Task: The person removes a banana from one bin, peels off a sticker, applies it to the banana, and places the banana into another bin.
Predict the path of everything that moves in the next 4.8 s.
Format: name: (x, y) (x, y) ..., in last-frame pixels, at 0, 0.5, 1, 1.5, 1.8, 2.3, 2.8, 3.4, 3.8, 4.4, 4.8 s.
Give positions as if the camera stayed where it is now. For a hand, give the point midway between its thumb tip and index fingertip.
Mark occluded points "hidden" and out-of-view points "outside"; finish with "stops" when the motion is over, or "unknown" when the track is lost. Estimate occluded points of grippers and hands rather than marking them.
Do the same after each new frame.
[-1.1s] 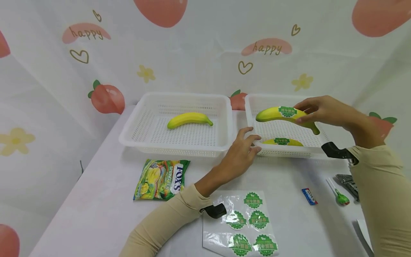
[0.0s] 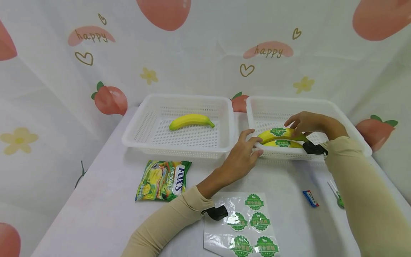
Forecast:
left hand: (262, 147) (263, 147) (263, 147) (263, 148) (263, 157) (215, 154) (190, 149) stops
right hand: (289, 132) (286, 129) (285, 137) (274, 151) (273, 152) (273, 152) (269, 149) (213, 120) (195, 111) (198, 112) (195, 119)

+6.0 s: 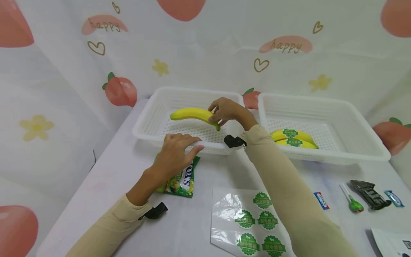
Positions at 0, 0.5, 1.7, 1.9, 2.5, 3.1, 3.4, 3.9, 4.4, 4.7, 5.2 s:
yellow banana: (196, 114) (209, 111) (250, 168) stops
glossy white sticker sheet: (247, 223) (247, 223) (247, 223) (247, 223) (247, 223) (248, 222) (245, 222) (245, 215) (247, 212) (247, 214) (247, 219)
round green sticker: (262, 201) (262, 201) (262, 201) (262, 201) (262, 201) (262, 201) (266, 202) (267, 194) (268, 190) (264, 190) (262, 188)
left hand: (200, 145) (200, 145) (201, 145) (202, 146) (243, 195) (246, 203) (246, 202) (249, 192) (249, 189) (248, 192) (250, 195)
right hand: (206, 117) (223, 117) (263, 173) (262, 173) (260, 171) (260, 171) (264, 169) (264, 193) (264, 195) (267, 197) (268, 192)

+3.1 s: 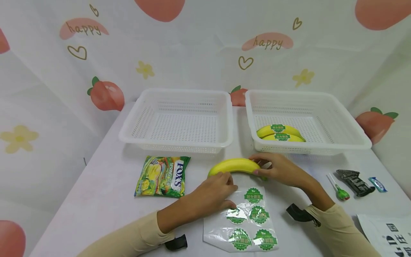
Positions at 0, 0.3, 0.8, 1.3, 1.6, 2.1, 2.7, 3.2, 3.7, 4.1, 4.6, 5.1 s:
glossy white sticker sheet: (239, 218) (236, 219) (235, 213) (237, 209) (237, 211) (238, 216) stops
round green sticker: (254, 196) (254, 198) (254, 190) (254, 186) (251, 186) (249, 184) (243, 183) (241, 168) (235, 164) (235, 165) (234, 166) (235, 169)
left hand: (236, 200) (236, 199) (238, 190) (238, 186) (237, 190) (239, 192) (237, 183) (234, 167) (233, 164) (230, 166) (232, 168) (233, 172)
right hand: (249, 168) (252, 165) (252, 189) (252, 191) (255, 193) (256, 188) (247, 191) (246, 166) (240, 162) (240, 163) (234, 168) (232, 172)

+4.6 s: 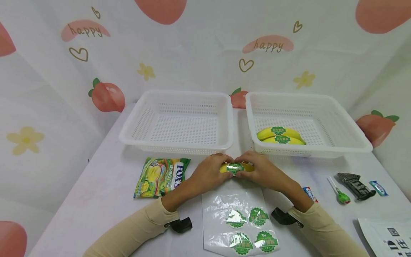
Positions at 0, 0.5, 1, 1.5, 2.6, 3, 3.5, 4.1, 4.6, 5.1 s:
yellow banana: (236, 168) (236, 171) (236, 172) (238, 174) (240, 176) (262, 174) (292, 117) (281, 115) (279, 121) (277, 122)
round green sticker: (234, 168) (234, 171) (234, 172) (236, 174) (238, 176) (262, 174) (293, 116) (279, 113) (276, 120) (275, 121)
left hand: (232, 170) (233, 174) (232, 174) (234, 176) (262, 141) stops
right hand: (234, 170) (232, 175) (234, 175) (238, 178) (242, 178) (269, 175) (300, 120) (288, 116) (285, 121) (283, 122)

